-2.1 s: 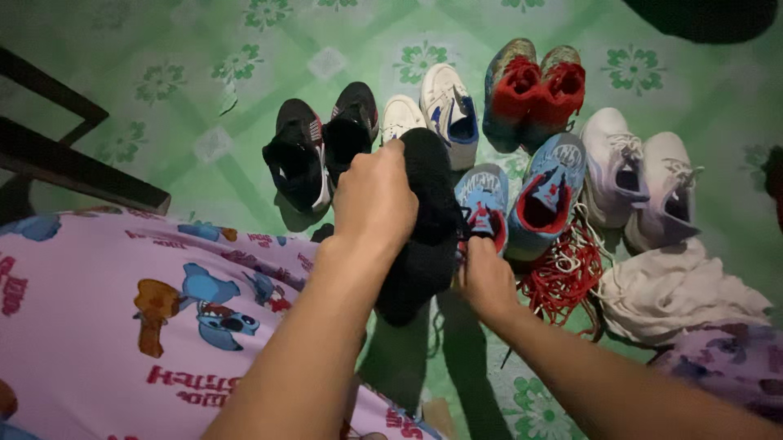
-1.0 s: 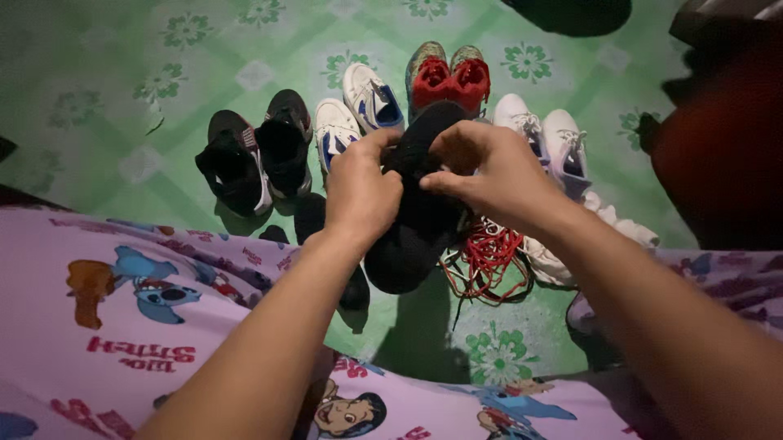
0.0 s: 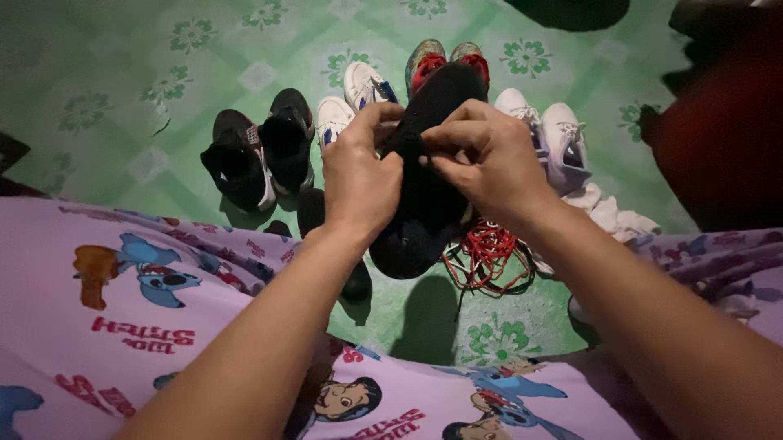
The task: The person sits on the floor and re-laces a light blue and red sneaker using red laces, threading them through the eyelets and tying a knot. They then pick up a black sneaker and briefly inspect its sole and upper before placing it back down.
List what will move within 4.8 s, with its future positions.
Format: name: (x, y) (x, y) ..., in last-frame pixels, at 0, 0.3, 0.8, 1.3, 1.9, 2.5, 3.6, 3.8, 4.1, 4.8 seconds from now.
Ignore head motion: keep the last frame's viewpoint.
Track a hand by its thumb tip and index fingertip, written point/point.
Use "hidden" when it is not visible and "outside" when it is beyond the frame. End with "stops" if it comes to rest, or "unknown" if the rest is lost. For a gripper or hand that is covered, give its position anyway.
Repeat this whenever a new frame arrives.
black sneaker: (422, 177) (420, 174) (408, 167) (395, 157) (391, 159) (414, 174) (407, 151) (408, 154) (412, 152) (437, 136)
black shoelace: (420, 149) (422, 150) (437, 137) (454, 138) (459, 135) (416, 147) (441, 135) (448, 132) hidden hidden
left hand: (391, 153)/(399, 111) (389, 151)/(396, 107) (371, 143)/(378, 98) (351, 136)/(356, 91) (347, 138)/(349, 97) (380, 154)/(380, 105) (361, 139)/(364, 95) (367, 141)/(370, 97) (380, 141)/(380, 97) (442, 145)/(441, 94)
right hand: (429, 160)/(426, 136) (430, 157)/(430, 153) (448, 138)/(448, 132) (488, 146)/(482, 154) (505, 133)/(500, 146) (422, 156)/(429, 139) (449, 132)/(456, 133) (455, 129)/(462, 129) (428, 165)/(447, 132) (479, 137)/(487, 131)

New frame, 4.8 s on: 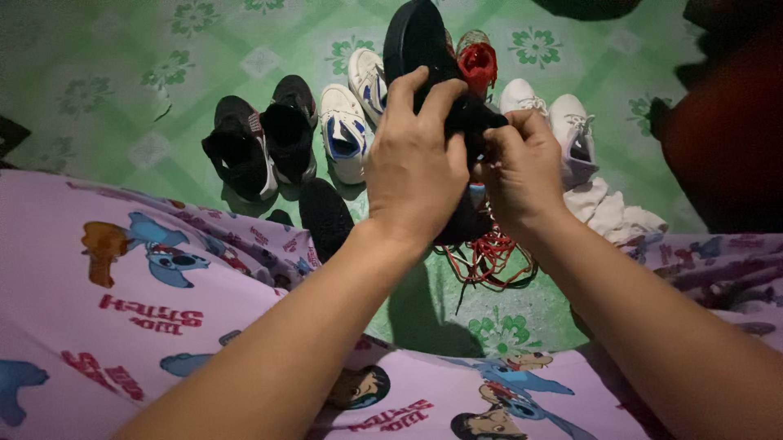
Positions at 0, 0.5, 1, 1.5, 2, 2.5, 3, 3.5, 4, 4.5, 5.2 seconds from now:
black sneaker: (448, 127) (428, 125) (413, 142) (421, 136) (420, 127) (409, 119) (416, 129) (430, 161) (415, 194) (457, 160) (459, 157)
black shoelace: hidden hidden (468, 117) (445, 133) (442, 136) hidden hidden hidden (458, 134) (481, 112) (486, 115)
left hand: (453, 136)/(456, 83) (412, 154)/(415, 72) (366, 142)/(385, 80) (370, 142)/(383, 77) (367, 137)/(385, 73) (356, 126)/(369, 61) (365, 134)/(390, 68) (392, 153)/(426, 99) (409, 166)/(413, 103) (470, 207)/(453, 106) (439, 192)/(452, 91)
right hand: (489, 130)/(497, 124) (472, 126)/(480, 112) (471, 121)/(472, 113) (447, 140)/(462, 120) (451, 140)/(455, 134) (454, 131)/(460, 126) (456, 114)/(458, 101) (460, 121)/(451, 133) (466, 122)/(468, 144) (500, 91)/(493, 110) (518, 76)/(499, 87)

